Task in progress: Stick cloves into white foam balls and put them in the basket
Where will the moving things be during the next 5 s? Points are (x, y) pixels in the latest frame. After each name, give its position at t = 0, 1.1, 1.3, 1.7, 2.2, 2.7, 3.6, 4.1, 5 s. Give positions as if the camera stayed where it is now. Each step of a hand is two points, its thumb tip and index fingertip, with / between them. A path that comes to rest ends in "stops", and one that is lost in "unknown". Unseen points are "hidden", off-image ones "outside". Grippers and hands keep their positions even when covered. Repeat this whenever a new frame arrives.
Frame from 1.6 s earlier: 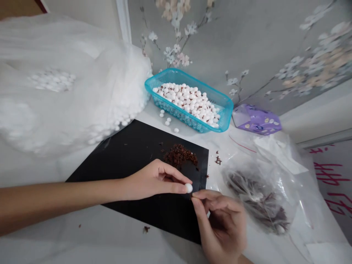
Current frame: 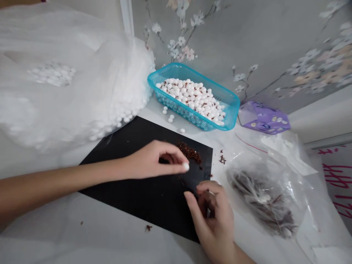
white foam ball: (186, 167) (173, 140) stops
white foam ball: (183, 131) (194, 203) (190, 180) (190, 185) (189, 189) (189, 192) (169, 149) stops
white foam ball: (172, 117) (172, 117) (172, 117) (172, 117) (172, 117) (172, 117) (172, 117) (171, 117) (200, 187)
small brown clove: hidden (200, 187) (197, 194) (194, 191) (192, 191) hidden hidden hidden hidden
left hand: (184, 169)/(186, 166) (196, 201)/(198, 197) (191, 189)/(194, 184) (190, 189)/(194, 184) (188, 193)/(193, 187) (188, 197)/(192, 191) (170, 130)/(169, 125) (172, 120)/(172, 119) (200, 187)/(202, 181)
right hand: (192, 196)/(196, 194) (205, 193)/(201, 191) (204, 199)/(199, 199) (200, 195)/(196, 197) (196, 197)/(194, 197) (196, 202)/(192, 200) (202, 180)/(199, 175) (202, 183)/(197, 183) (209, 200)/(205, 198)

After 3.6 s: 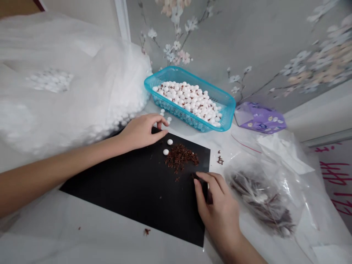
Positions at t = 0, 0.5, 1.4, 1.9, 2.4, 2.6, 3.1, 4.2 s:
white foam ball: (169, 119) (168, 119) (199, 187) (199, 185) (199, 187) (199, 189) (199, 192) (198, 195)
left hand: (167, 133)/(167, 128) (169, 123)/(169, 121) (197, 189)/(199, 183) (197, 187)/(200, 182) (197, 190)/(201, 184) (196, 192)/(200, 185) (196, 195)/(202, 189) (196, 197)/(204, 194)
right hand: (199, 182)/(197, 176) (200, 185)/(195, 185) (206, 202)/(202, 200) (205, 199)/(200, 198) (204, 198)/(199, 197) (204, 199)/(199, 198) (204, 200)/(199, 202) (200, 200)/(199, 199)

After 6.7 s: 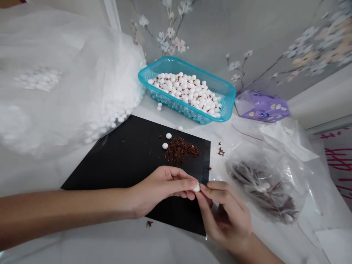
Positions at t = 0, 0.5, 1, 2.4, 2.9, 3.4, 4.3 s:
white foam ball: (196, 187) (196, 182) (195, 187) hidden (167, 139) stops
white foam ball: (180, 128) (180, 128) (180, 128) (184, 133) (201, 180) (200, 178) (199, 175)
left hand: (199, 183)/(199, 186) (198, 177)/(198, 185) (198, 185)/(196, 189) (184, 135)/(189, 133) (204, 182)/(204, 179) (203, 179)/(204, 178) (201, 175)/(203, 176)
right hand: (202, 195)/(199, 194) (201, 187)/(205, 179) (199, 194)/(197, 193) (204, 181)/(194, 174) (214, 183)/(224, 181) (208, 186)/(215, 187) (202, 183)/(210, 189)

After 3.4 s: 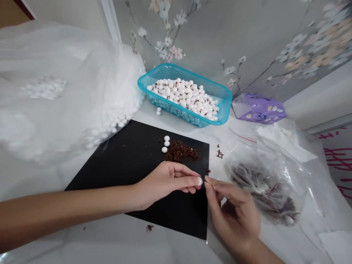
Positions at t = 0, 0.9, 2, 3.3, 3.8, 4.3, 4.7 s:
white foam ball: (199, 181) (197, 178) (196, 181) (192, 164) (175, 145) (174, 150) (178, 153)
left hand: (202, 182)/(203, 181) (200, 178)/(202, 179) (200, 181)/(200, 181) (195, 166)/(198, 154) (179, 152)/(175, 147) (178, 156)/(175, 151) (179, 159)/(186, 146)
right hand: (208, 189)/(214, 189) (201, 186)/(209, 191) (200, 188)/(200, 189) (211, 169)/(209, 166) (199, 170)/(195, 161) stops

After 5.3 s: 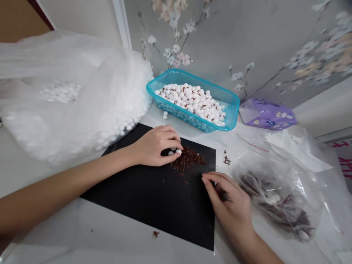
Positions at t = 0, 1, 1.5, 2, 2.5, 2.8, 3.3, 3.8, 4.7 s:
white foam ball: (165, 117) (171, 125) (207, 187) (207, 187) (205, 186) (204, 185) (203, 190) (203, 180) (168, 135)
left hand: (180, 154)/(183, 152) (172, 129)/(173, 126) (210, 187)/(212, 185) (210, 186)/(212, 189) (207, 185)/(209, 190) (206, 183)/(207, 188) (207, 186)/(206, 189) (205, 175)/(206, 184) (170, 128)/(168, 127)
right hand: (207, 180)/(203, 179) (208, 181)/(205, 179) (219, 189)/(218, 186) (217, 191)/(213, 189) (211, 193)/(210, 187) (209, 194)/(208, 187) (207, 198)/(203, 192) (209, 176)/(207, 160) (208, 183)/(201, 179)

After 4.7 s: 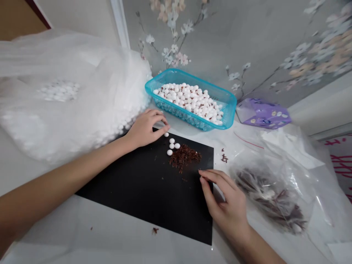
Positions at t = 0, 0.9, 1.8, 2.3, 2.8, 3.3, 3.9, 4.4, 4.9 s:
white foam ball: hidden (168, 120) (186, 151) (190, 153) (201, 177) (201, 182) (200, 186) (198, 189) (202, 183)
left hand: (168, 127)/(166, 126) (166, 126)/(170, 125) (187, 155)/(188, 149) (191, 158)/(193, 154) (199, 182)/(205, 177) (199, 187)/(205, 182) (197, 192)/(204, 186) (196, 195)/(202, 192) (200, 190)/(204, 184)
right hand: (207, 180)/(200, 176) (201, 194)/(193, 185) (205, 192)/(199, 187) (198, 192)/(193, 189) (211, 192)/(210, 191) (208, 190)/(206, 190) (205, 192)/(205, 194) (202, 191)/(207, 193) (211, 196)/(211, 191)

